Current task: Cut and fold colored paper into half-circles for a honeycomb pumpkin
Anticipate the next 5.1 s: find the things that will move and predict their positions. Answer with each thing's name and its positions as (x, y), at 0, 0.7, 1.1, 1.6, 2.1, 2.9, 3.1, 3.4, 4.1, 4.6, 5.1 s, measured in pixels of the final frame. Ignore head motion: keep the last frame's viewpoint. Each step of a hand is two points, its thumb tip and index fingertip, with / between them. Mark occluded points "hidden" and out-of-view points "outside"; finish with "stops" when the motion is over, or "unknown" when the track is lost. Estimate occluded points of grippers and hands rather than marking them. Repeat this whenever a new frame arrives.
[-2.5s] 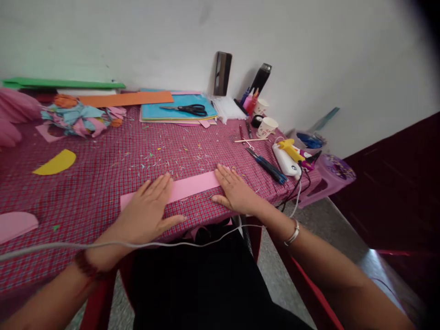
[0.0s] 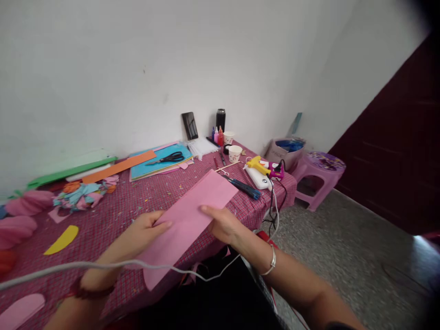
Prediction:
pink paper sheet: (187, 223) (158, 244) (154, 236) (157, 243) (159, 241) (163, 236) stops
blue and black utility knife: (243, 187) (243, 187) (243, 187) (239, 185) (237, 192) (241, 211) stops
right hand: (201, 208)/(199, 198) (208, 218)/(198, 214) (200, 229)/(192, 224) (244, 192)/(241, 183) (246, 199)/(238, 190) (255, 212)/(243, 206) stops

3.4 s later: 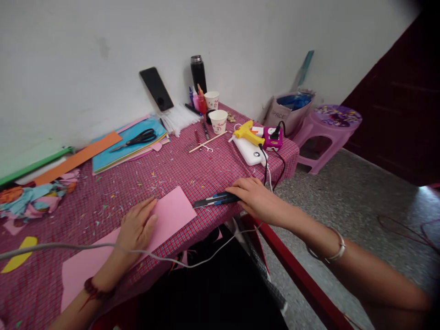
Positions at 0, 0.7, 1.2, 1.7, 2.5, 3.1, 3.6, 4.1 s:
blue and black utility knife: (222, 198) (220, 201) (224, 198) (223, 198) (222, 197) (220, 199) (218, 205) (212, 206)
left hand: (155, 215)/(158, 201) (156, 215)/(158, 203) (160, 218)/(159, 204) (161, 218)/(160, 204) (161, 218)/(159, 204) (161, 218)/(160, 204) (161, 218)/(160, 204) (172, 226)/(180, 208)
right hand: (238, 198)/(225, 192) (238, 201)/(223, 195) (242, 199)/(226, 194) (238, 198)/(224, 192) (238, 198)/(224, 191) (237, 199)/(224, 193) (234, 204)/(220, 200) (223, 209)/(210, 202)

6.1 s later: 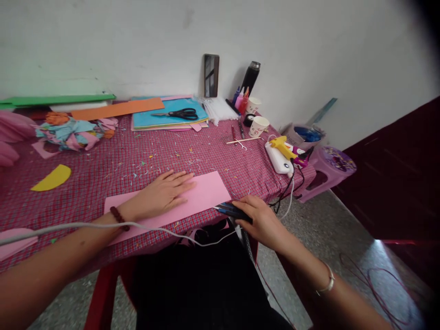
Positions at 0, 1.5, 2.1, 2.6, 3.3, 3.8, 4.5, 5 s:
blue and black utility knife: (232, 211) (211, 227) (199, 225) (189, 231) (176, 242) (165, 247) (152, 249) (168, 243)
left hand: (186, 199)/(196, 185) (185, 200)/(194, 183) (156, 212)/(169, 195) (156, 212)/(169, 195) (154, 208)/(166, 192) (149, 201)/(160, 185) (144, 196)/(150, 178) (145, 198)/(150, 178)
right hand: (237, 219)/(229, 206) (219, 236)/(210, 221) (208, 233)/(199, 221) (199, 239)/(189, 226) (186, 248)/(176, 238) (179, 253)/(170, 242) (167, 257)/(159, 242) (177, 251)/(170, 236)

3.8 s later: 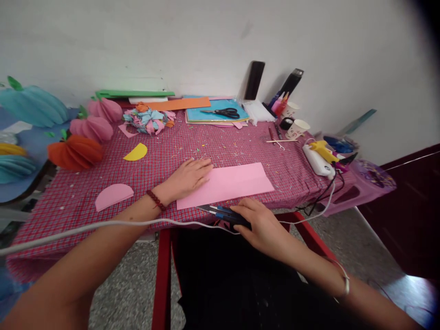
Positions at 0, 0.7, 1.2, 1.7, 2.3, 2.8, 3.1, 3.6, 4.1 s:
blue and black utility knife: (228, 215) (219, 215) (229, 213) (213, 212) (270, 182) (284, 173) (289, 176) stops
left hand: (208, 179)/(213, 168) (202, 175)/(205, 162) (203, 176)/(205, 161) (207, 184)/(205, 162) (205, 178)/(205, 158) (222, 210)/(219, 183) (213, 203)/(214, 179) (216, 198)/(216, 179) (220, 199)/(218, 182)
right hand: (238, 224)/(229, 214) (227, 225)/(220, 212) (234, 222)/(228, 210) (218, 223)/(213, 210) (271, 193)/(271, 184) (290, 178)/(288, 169) (274, 186)/(266, 178) (271, 188)/(265, 179) (270, 180)/(264, 180)

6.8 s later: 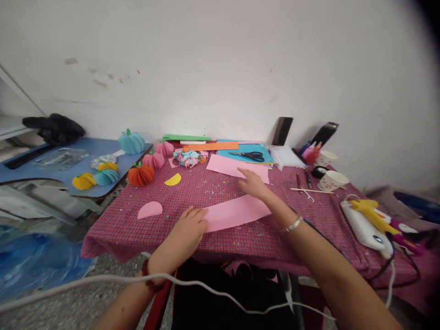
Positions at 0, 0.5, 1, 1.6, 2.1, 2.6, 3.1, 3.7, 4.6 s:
pink paper sheet: (230, 214) (254, 243) (270, 231) (269, 220) (258, 229) stops
left hand: (201, 228)/(208, 227) outside/(266, 310) (262, 258)/(268, 255) (264, 236)/(259, 239) (211, 266)/(233, 247) (247, 228)/(250, 220) (250, 245)/(254, 229) (245, 244)/(256, 228) (248, 243)/(256, 226)
right hand: (242, 183)/(237, 171) (254, 259)/(248, 255) (289, 264)/(281, 259) (286, 247)/(279, 242) (280, 239)/(272, 233) (276, 235)/(268, 228) (273, 230)/(265, 227) stops

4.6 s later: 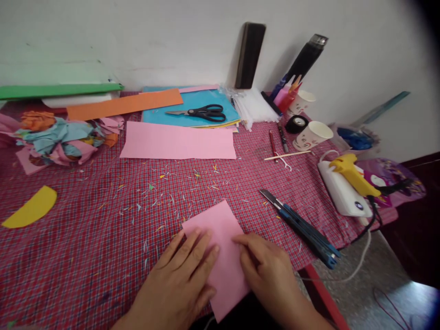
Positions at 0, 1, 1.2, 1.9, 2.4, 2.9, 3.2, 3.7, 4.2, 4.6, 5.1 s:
blue and black utility knife: (303, 228) (295, 222) (296, 226) (306, 263) (320, 295) (312, 296) (314, 302) (323, 241) (342, 262) (342, 262) (313, 238)
left hand: (210, 284)/(220, 250) (219, 254)/(224, 239) (231, 253)/(229, 235) (243, 267)/(245, 236) (246, 271)/(247, 237) (248, 272)/(248, 238) (245, 269)/(247, 237) (252, 298)/(249, 238) (258, 308)/(243, 230) (248, 282)/(242, 230) (249, 287)/(243, 233)
right hand: (244, 247)/(231, 243) (298, 236)/(295, 213) (308, 242)/(298, 224) (318, 263)/(300, 251) (328, 300)/(309, 279) (311, 297)/(293, 277) (313, 299)/(292, 279) (327, 247)/(313, 227) (261, 326)/(247, 291) (315, 317)/(297, 286) (311, 245)/(305, 221)

